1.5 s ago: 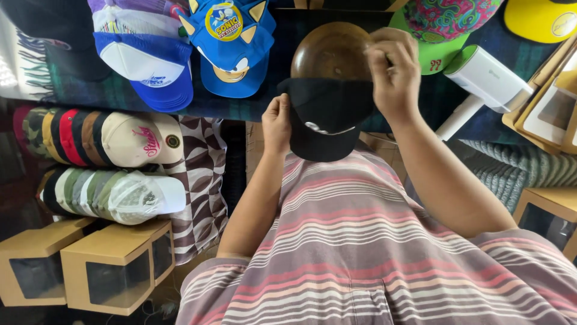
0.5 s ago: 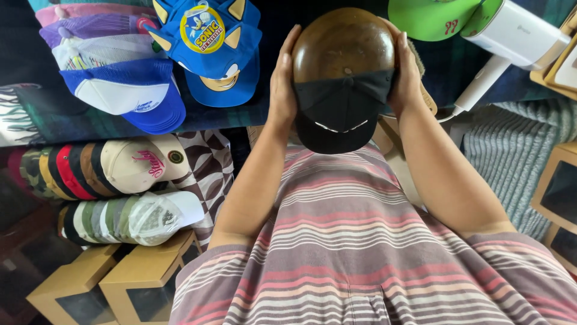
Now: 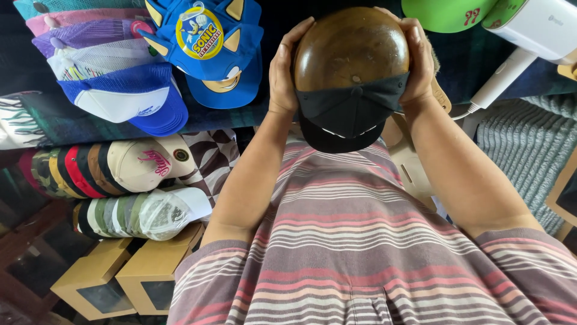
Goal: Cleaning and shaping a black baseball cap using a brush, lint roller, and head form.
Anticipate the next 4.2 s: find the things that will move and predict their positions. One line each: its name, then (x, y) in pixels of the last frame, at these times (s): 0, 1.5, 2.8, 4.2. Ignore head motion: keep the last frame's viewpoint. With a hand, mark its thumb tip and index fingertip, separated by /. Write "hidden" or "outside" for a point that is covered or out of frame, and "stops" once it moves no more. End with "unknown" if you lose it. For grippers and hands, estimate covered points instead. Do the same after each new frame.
black baseball cap with white lettering: (347, 114) (369, 187) (466, 122) (195, 173)
left hand: (282, 47)/(309, 23) (259, 146)/(308, 144) (336, 162)/(369, 150) (216, 175)/(215, 170)
right hand: (416, 30)/(389, 31) (404, 122)/(381, 116) (486, 39)/(466, 48) (195, 156)/(174, 143)

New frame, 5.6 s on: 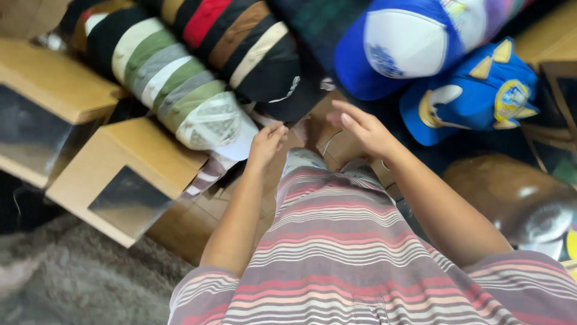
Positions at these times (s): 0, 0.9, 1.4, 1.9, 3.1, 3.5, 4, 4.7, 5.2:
black cap with yellow brim: (572, 248) (572, 248) (572, 248) outside (528, 229) (526, 223) (504, 212) (534, 225) (527, 219)
left hand: (285, 125)/(280, 124) (568, 290)/(575, 287) outside outside/(572, 278) (565, 208)/outside (568, 189)/outside outside (561, 191)/(562, 172) (556, 194)/(572, 176)
right hand: (344, 115)/(336, 99) (553, 278)/(553, 266) outside/(576, 269) outside (540, 263)/(538, 255) (529, 256)/(533, 251) (473, 241)/(463, 234) outside outside

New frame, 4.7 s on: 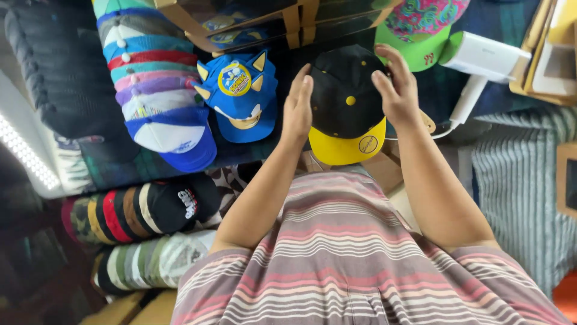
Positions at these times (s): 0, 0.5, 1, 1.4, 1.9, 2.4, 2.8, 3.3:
left hand: (306, 84)/(305, 67) (312, 85)/(306, 65) (317, 61)/(323, 51) (311, 67)/(319, 56) (316, 60)/(327, 53) (325, 136)/(315, 131) (321, 137)/(321, 136) (310, 123)/(318, 124)
right hand: (376, 75)/(379, 52) (384, 67)/(377, 46) (357, 61)/(350, 40) (361, 53)/(352, 37) (366, 54)/(352, 44) (380, 120)/(378, 114) (386, 119)/(381, 118) (389, 109)/(383, 116)

